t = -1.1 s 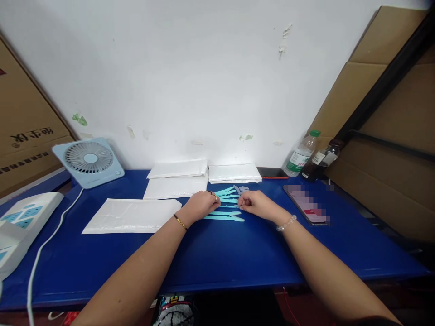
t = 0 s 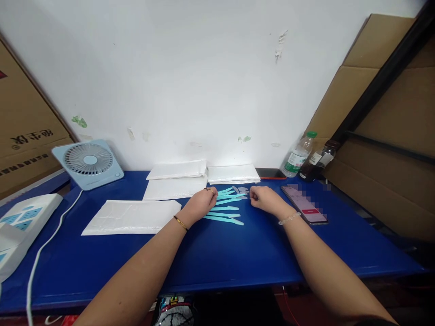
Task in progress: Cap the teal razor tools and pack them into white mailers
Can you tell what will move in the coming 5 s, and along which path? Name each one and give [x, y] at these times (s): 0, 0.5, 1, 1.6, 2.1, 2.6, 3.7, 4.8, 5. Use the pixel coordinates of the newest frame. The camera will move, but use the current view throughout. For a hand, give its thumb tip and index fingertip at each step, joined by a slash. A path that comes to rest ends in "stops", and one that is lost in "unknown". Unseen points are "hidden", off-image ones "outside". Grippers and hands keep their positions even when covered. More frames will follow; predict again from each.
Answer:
teal razor tool: [226, 197] [226, 196] [227, 196] [225, 205] [225, 204] [224, 205] stops
clear plastic razor cap: [248, 195] [249, 191] [239, 193] [242, 196] [244, 202] [237, 205] [237, 206] hidden hidden
left hand: [216, 196]/[216, 200] [217, 193]/[217, 200] [218, 195]/[217, 201] [216, 204]/[214, 205] [214, 204]/[213, 207] [216, 205]/[214, 208] [215, 202]/[213, 204] [212, 198]/[211, 203] [211, 199]/[211, 204]
right hand: [255, 200]/[253, 200] [252, 189]/[253, 188] [244, 195]/[245, 195] [246, 198]/[246, 200] [250, 203]/[249, 205] [243, 204]/[242, 206] [243, 200]/[243, 202] [242, 193]/[241, 195] [242, 195]/[242, 196]

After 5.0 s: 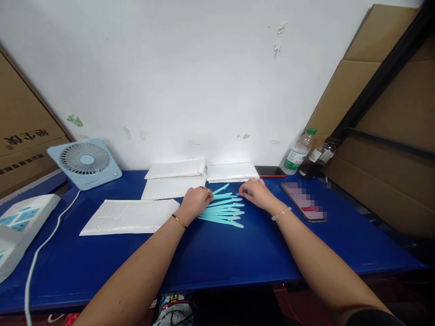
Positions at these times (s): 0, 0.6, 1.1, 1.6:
right hand: [241, 193]/[241, 195] [245, 198]/[243, 200] [237, 199]/[235, 199] [252, 191]/[249, 191]

